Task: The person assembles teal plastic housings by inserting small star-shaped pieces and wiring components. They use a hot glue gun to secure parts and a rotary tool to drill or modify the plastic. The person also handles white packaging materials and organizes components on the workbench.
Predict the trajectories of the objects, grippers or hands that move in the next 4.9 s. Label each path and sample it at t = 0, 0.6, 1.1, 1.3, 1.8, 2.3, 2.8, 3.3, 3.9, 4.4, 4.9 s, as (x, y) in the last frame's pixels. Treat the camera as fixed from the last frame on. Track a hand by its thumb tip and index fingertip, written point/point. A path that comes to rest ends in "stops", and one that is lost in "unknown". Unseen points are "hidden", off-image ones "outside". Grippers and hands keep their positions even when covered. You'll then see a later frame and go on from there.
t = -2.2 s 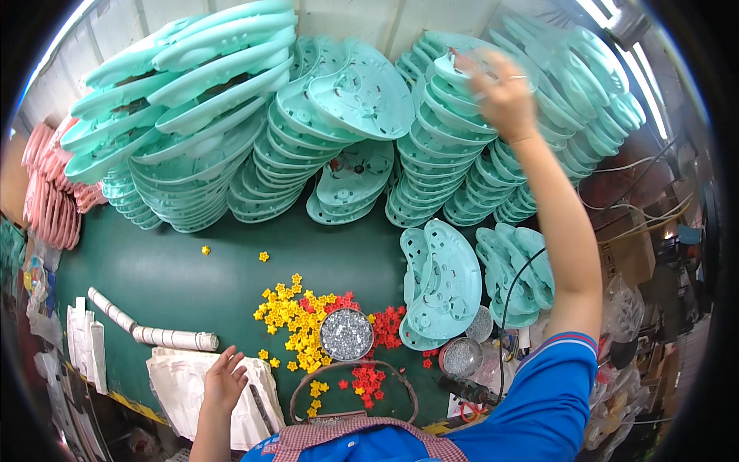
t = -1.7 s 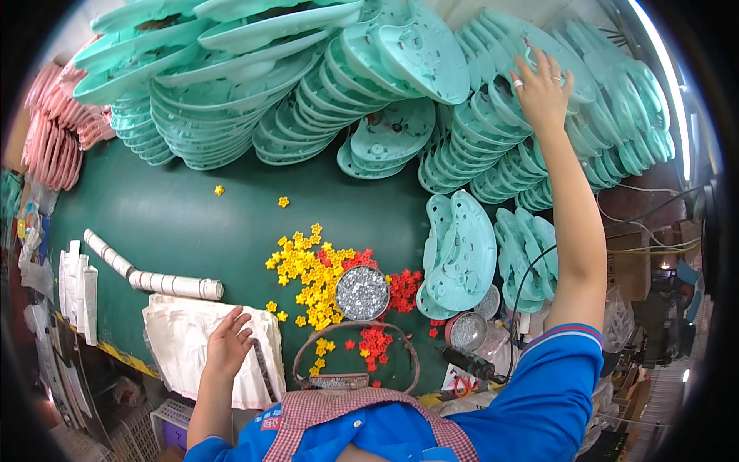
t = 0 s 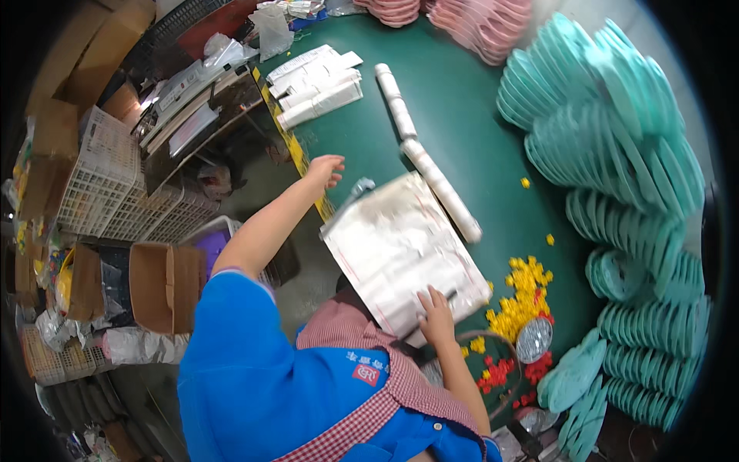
folded white paper bundle: (321, 106) (321, 106) (326, 140) (342, 172) (343, 176) (385, 192) (416, 228) (442, 273) (437, 283) (395, 249) (395, 248)
folded white paper bundle: (320, 90) (320, 90) (327, 125) (344, 158) stops
folded white paper bundle: (323, 73) (323, 73) (329, 97) (343, 124) (349, 131) stops
folded white paper bundle: (304, 73) (304, 73) (313, 92) (326, 123) (322, 132) stops
folded paper bundle with printed text: (298, 61) (302, 62) (307, 84) (316, 111) stops
flat gray metal strip: (346, 206) (346, 206) (346, 206) (346, 206) (346, 206) (346, 206) (346, 206) (346, 206) (346, 206) (361, 194) (347, 193)
left hand: (339, 166)/(344, 166) (308, 70)/(292, 60) (326, 100)/(315, 82) (330, 132)/(321, 110) (347, 188)/(356, 170) (387, 198)/(397, 188) (408, 257)/(432, 219) (425, 293)/(456, 253) (387, 278)/(397, 281) (356, 224)/(363, 212) (340, 210)/(338, 199)
right hand: (422, 317)/(424, 298) (405, 217)/(403, 211) (336, 134)/(355, 149) (344, 176)/(365, 183) (359, 191)/(361, 183) (409, 231)/(419, 209) (425, 275)/(421, 275) (456, 270)/(459, 261) (437, 272)/(446, 278) (392, 245)/(416, 250) (391, 245)/(416, 249)

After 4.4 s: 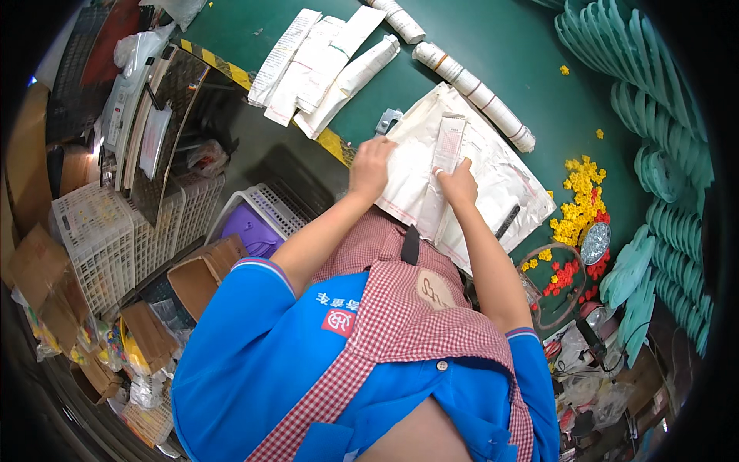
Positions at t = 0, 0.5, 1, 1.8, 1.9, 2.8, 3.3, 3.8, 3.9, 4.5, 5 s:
folded white paper bundle: (348, 85) (348, 85) (348, 85) (348, 85) (348, 85) (407, 111) (393, 102) (369, 126) (360, 100) (351, 105) (247, 119)
folded white paper bundle: (339, 58) (339, 58) (339, 58) (339, 58) (339, 58) (339, 58) (339, 58) (339, 58) (339, 58) (339, 58) (312, 66)
flat gray metal strip: (385, 127) (367, 132) (413, 145) (403, 158) (403, 156) hidden hidden hidden hidden (394, 160) (394, 160)
left hand: (389, 160)/(392, 144) (365, 151)/(356, 138) (406, 170)/(399, 145) (409, 168)/(397, 155) (408, 161)/(393, 148) (423, 130)/(421, 101) (408, 150)/(420, 100) (375, 179)/(416, 131) (362, 164)/(414, 137) (370, 109)/(362, 89) (333, 88)/(321, 66)
right hand: (437, 170)/(463, 166) (435, 169)/(462, 164) (435, 169)/(462, 165) (435, 170)/(462, 166) (438, 170)/(464, 166) (427, 135)/(430, 113) (420, 160)/(425, 168) (496, 94)/(482, 95) (491, 104)/(478, 99) (514, 127)/(503, 131) (466, 105)/(460, 93)

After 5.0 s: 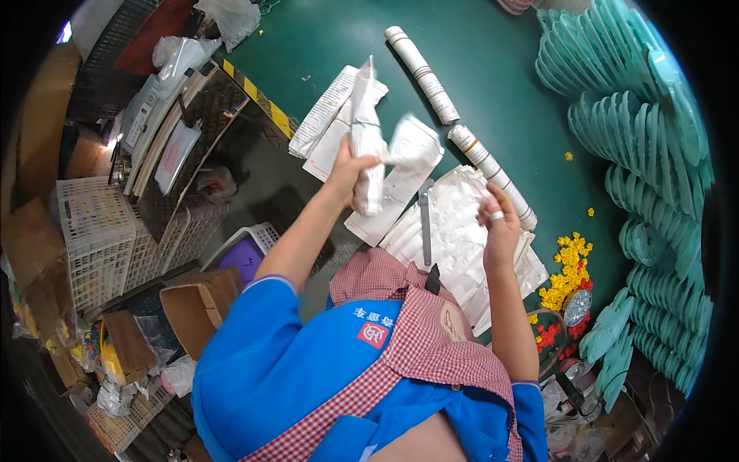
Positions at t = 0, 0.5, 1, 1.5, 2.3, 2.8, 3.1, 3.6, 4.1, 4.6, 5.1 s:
folded white paper bundle: (367, 136) (426, 179) (431, 176) (390, 153) (385, 162) stops
folded white paper bundle: (334, 141) (334, 141) (334, 141) (334, 141) (356, 121) (440, 183) (431, 212) (396, 163) (353, 138) stops
crumpled paper scrap: hidden hidden hidden hidden hidden hidden hidden (529, 185) (478, 193) (541, 211) (500, 226)
bunch of rubber bands: hidden (466, 174) (456, 196) hidden hidden (482, 177) hidden hidden hidden hidden hidden
left hand: (380, 160)/(368, 133) (432, 204)/(443, 181) (430, 213)/(443, 154) (392, 173)/(375, 140) (362, 127)/(345, 104) (451, 207)/(458, 167) (413, 243)/(446, 191) (383, 196)/(404, 147) (469, 207)/(476, 173) (467, 245)/(461, 234) (490, 240)/(487, 238)
right hand: (491, 197)/(487, 184) (451, 191)/(450, 180) (448, 217)/(449, 226) (535, 181)/(524, 181) (506, 187)/(496, 190) (472, 181)/(473, 176) (520, 188)/(515, 204) (552, 188)/(546, 189) (501, 193)/(491, 191) (552, 215)/(545, 216) (524, 219)/(515, 213)

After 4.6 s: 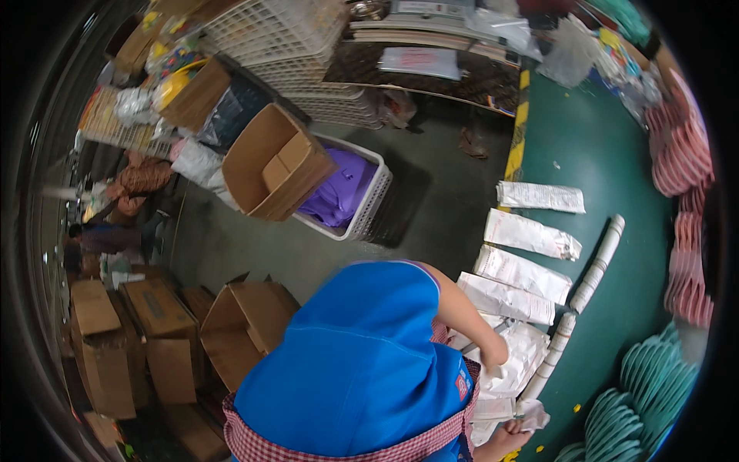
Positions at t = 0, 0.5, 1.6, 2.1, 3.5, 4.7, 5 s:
folded white paper bundle: (481, 410) (481, 410) (481, 410) (481, 410) (481, 410) (451, 417) (453, 413)
folded paper bundle with printed text: (540, 198) (540, 198) (567, 310) (552, 344) (549, 211) stops
crumpled paper scrap: (532, 415) (514, 393) hidden hidden hidden hidden hidden
bunch of rubber bands: hidden hidden (549, 385) (554, 358) (495, 379) (476, 361) (476, 361)
left hand: (483, 374)/(488, 363) (502, 393)/(502, 389) (549, 314)/(560, 320) (530, 360)/(551, 348) (499, 380)/(492, 382) (441, 408)/(474, 409) (441, 404)/(467, 414)
right hand: (532, 424)/(530, 420) (525, 407)/(527, 397) (550, 374)/(555, 368) (547, 364)/(559, 358) (502, 391)/(504, 373) (449, 426)/(452, 428) (452, 417)/(456, 415)

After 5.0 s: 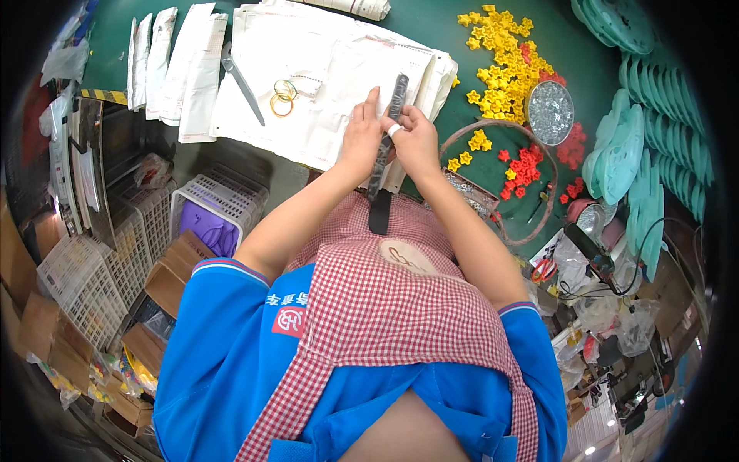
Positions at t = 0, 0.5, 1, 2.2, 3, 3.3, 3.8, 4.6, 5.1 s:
flat gray metal strip: (244, 87) (244, 87) (244, 87) (234, 78) (242, 70) (238, 61) hidden hidden hidden
black metal bar: (388, 133) (406, 127) stops
large white paper sheet: (312, 87) (313, 86) (277, 80) (264, 75) (258, 61) (250, 47) hidden hidden hidden
woven bamboo seat: hidden hidden hidden hidden hidden hidden (424, 268) (405, 283) (411, 267)
left hand: (380, 132)/(394, 92) (379, 128)/(382, 90) (318, 114)/(297, 85) (244, 86)/(253, 87) (254, 87)/(242, 72) (250, 85)/(239, 62) (352, 138)/(373, 132) (329, 142)/(345, 136) (333, 142)/(350, 137)
right hand: (387, 118)/(396, 109) (408, 123)/(434, 101) (409, 131)/(410, 100) (292, 91)/(265, 70) (282, 99)/(265, 87) (342, 79)/(336, 57) (388, 246)/(388, 242) (379, 241)/(383, 239) (402, 250)/(403, 249)

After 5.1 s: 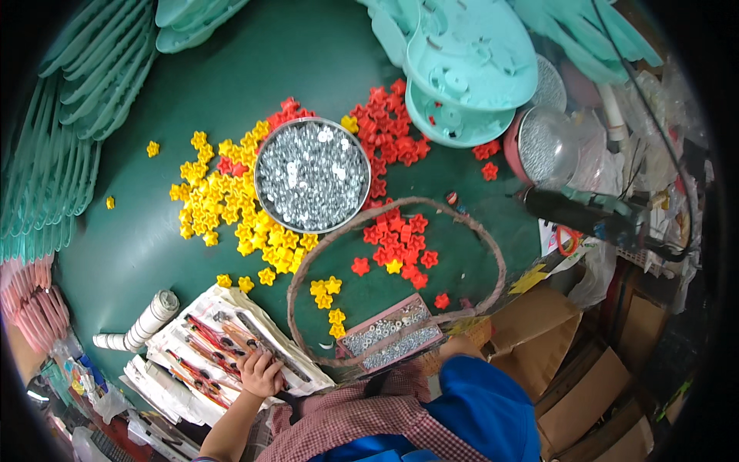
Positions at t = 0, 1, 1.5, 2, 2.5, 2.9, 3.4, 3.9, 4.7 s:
stack of teal plastic housings: hidden hidden hidden hidden hidden hidden hidden (253, 27) (258, 53)
left hand: (278, 370)/(280, 361) (273, 348)/(273, 339) (282, 350)/(281, 339) (293, 358)/(289, 346) (290, 354)/(287, 343) (281, 356)/(270, 346) unknown
right hand: (445, 336)/(449, 331) (492, 299)/(493, 292) (89, 286)/(74, 218) unknown

